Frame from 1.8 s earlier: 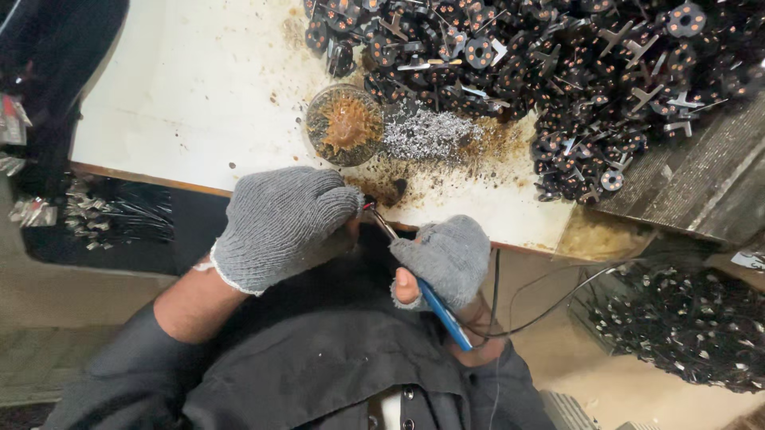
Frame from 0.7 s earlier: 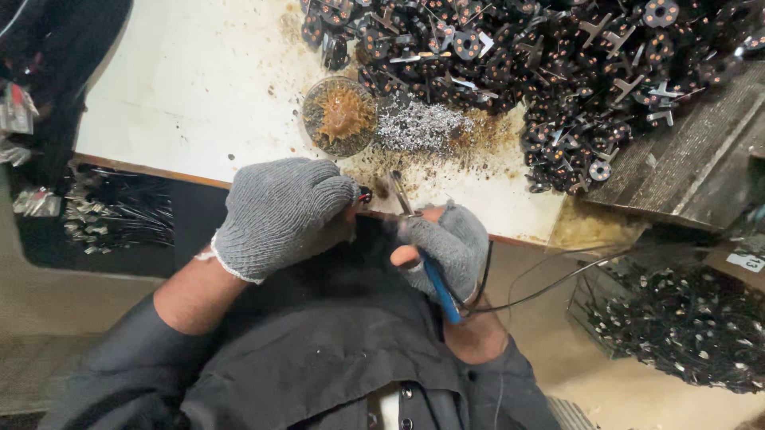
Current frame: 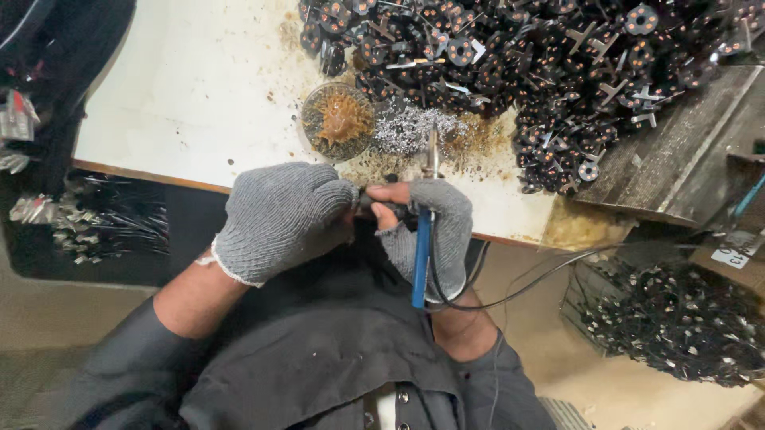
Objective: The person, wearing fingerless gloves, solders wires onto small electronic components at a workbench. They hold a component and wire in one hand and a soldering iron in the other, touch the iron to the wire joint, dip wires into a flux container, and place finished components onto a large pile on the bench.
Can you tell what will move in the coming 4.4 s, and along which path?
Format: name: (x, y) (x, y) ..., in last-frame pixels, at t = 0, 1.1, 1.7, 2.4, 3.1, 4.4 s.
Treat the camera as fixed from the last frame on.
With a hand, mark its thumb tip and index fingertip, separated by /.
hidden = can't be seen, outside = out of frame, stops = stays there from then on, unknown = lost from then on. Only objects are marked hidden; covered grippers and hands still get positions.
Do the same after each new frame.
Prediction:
blue-handled soldering iron: (426, 222) (461, 201) (444, 194) (597, 119) (445, 222) (451, 213)
right hand: (376, 201)/(402, 190) (403, 178)/(466, 160) (396, 193)/(430, 170) (550, 87)/(615, 78) (395, 204)/(412, 193) (401, 193)/(428, 191)

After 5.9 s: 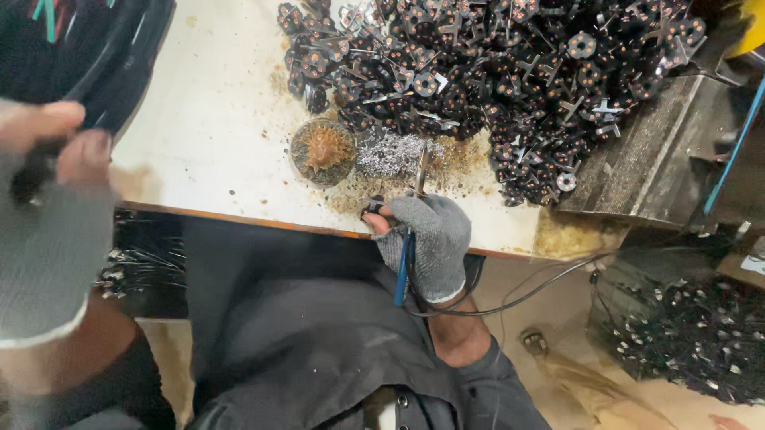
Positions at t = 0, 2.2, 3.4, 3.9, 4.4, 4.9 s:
blue-handled soldering iron: (411, 229) (410, 228) (406, 231) (440, 245) (425, 266) (437, 264)
black cable with red and green wires: hidden hidden hidden (330, 227) (359, 260) (374, 253)
left hand: (88, 165)/(85, 162) outside (112, 104)/(72, 85) (276, 251)/(279, 244) (350, 281)/(347, 248) (361, 272)/(361, 256)
right hand: (368, 216)/(389, 212) (367, 214)/(387, 211) (363, 215)/(381, 212) (375, 236)/(402, 217) (363, 256)/(372, 252) (385, 244)/(388, 236)

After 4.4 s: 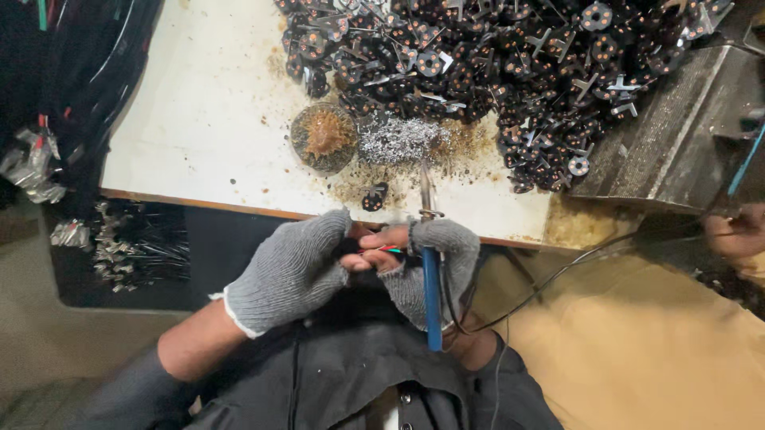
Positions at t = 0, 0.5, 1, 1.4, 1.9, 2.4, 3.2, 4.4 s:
blue-handled soldering iron: (430, 256) (442, 253) (441, 265) (446, 256) (447, 243) (449, 219) (424, 223) (425, 231)
black cable with red and green wires: (362, 251) (377, 244) (365, 228) (346, 274) (351, 244) (252, 163) (260, 145) (324, 226)
left hand: (353, 272)/(350, 239) (365, 263)/(364, 246) (355, 255)/(362, 236) (348, 286)/(378, 241) (359, 260)/(348, 247) (282, 168)/(267, 169) (294, 148)/(283, 146) (339, 231)/(329, 225)
right hand: (366, 246)/(375, 242) (388, 234)/(392, 225) (386, 240)/(393, 234) (380, 260)/(395, 246) (380, 246)/(415, 226) (396, 203)/(418, 203) (378, 202)/(395, 202) (377, 242)/(396, 201)

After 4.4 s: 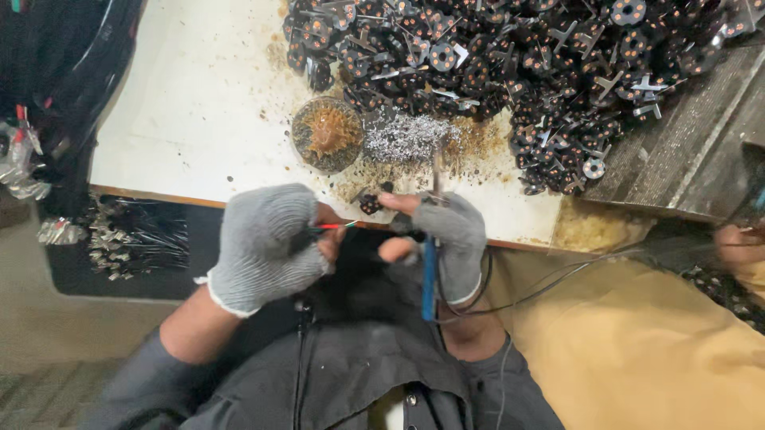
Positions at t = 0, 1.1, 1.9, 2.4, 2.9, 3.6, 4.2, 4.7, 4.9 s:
blue-handled soldering iron: (432, 236) (430, 255) (427, 268) (425, 273) (421, 276) (429, 276) (421, 276) (437, 255) (454, 231)
black cable with red and green wires: (325, 227) (354, 224) (364, 218) stops
left hand: (341, 231)/(331, 225) (351, 232)/(347, 223) (358, 229)/(346, 219) stops
right hand: (382, 248)/(402, 203) (399, 253)/(417, 225) (398, 264)/(407, 241) (399, 263)/(401, 244) (397, 263)/(399, 246) (405, 266)/(407, 248) (398, 264)/(395, 253) (408, 251)/(423, 228) (455, 241)/(446, 196)

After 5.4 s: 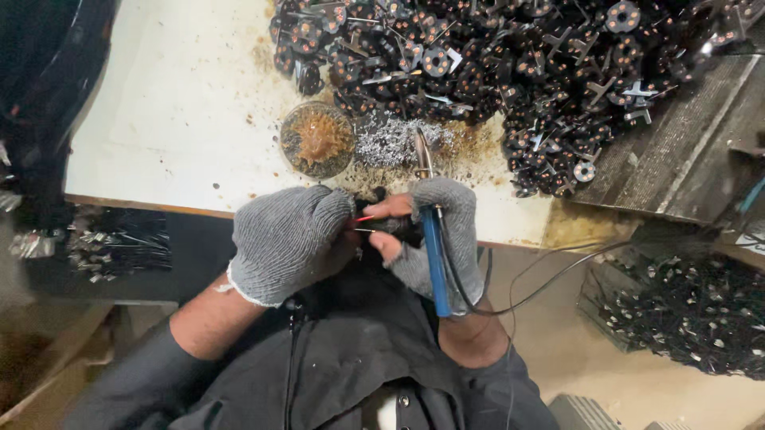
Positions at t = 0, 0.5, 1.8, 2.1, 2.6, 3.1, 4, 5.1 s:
blue-handled soldering iron: (432, 223) (445, 241) (452, 229) (438, 246) (406, 259) (397, 240) (410, 281) (401, 282)
small round black component: (363, 205) (362, 203) (256, 80) (331, 215) (363, 248) (347, 214) stops
black cable with red and green wires: (360, 221) (355, 233) (250, 132) (311, 252) (348, 279) (344, 222) stops
left hand: (351, 234)/(335, 222) (349, 254)/(352, 240) (278, 147)/(256, 149) (308, 293)/(296, 273) (340, 306)/(329, 285) (333, 239)/(322, 221) (340, 241)/(332, 221) (347, 232)/(335, 221)
right hand: (360, 236)/(379, 209) (378, 238)/(421, 222) (390, 212)/(452, 207) (368, 243)/(394, 215) (360, 241)/(370, 234) (352, 232)/(362, 214) (378, 283)/(387, 254) (378, 274)/(376, 258)

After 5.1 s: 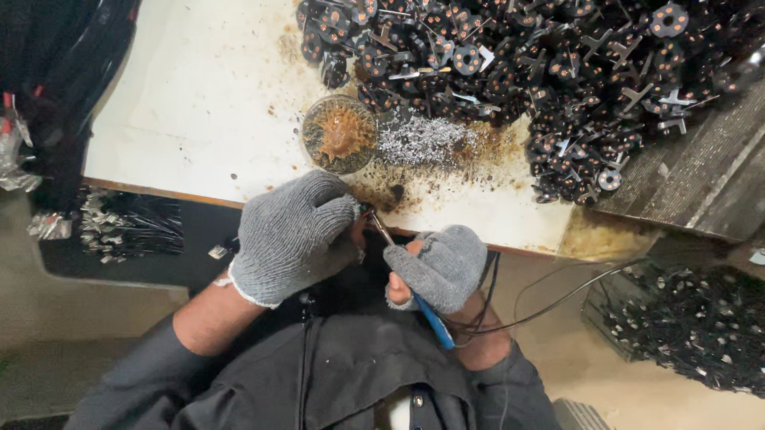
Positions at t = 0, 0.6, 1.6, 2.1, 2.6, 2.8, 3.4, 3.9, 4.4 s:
blue-handled soldering iron: (414, 282) (425, 285) (428, 284) (430, 284) (449, 236) (451, 230) (447, 222) (439, 227) (421, 223)
left hand: (362, 228)/(352, 217) (359, 228)/(349, 219) (358, 231)/(348, 221) (360, 229)/(350, 218) (361, 224)/(347, 214) (359, 212)/(346, 212) (357, 211)/(345, 210) (355, 208)/(343, 211) (340, 222)/(340, 209)
right hand: (391, 273)/(390, 257) (400, 275)/(400, 256) (404, 278)/(406, 258) (408, 273)/(410, 253) (428, 232)/(428, 202) (425, 208)/(436, 186) (392, 214)/(419, 194) (383, 216)/(388, 204) (382, 213)/(377, 198)

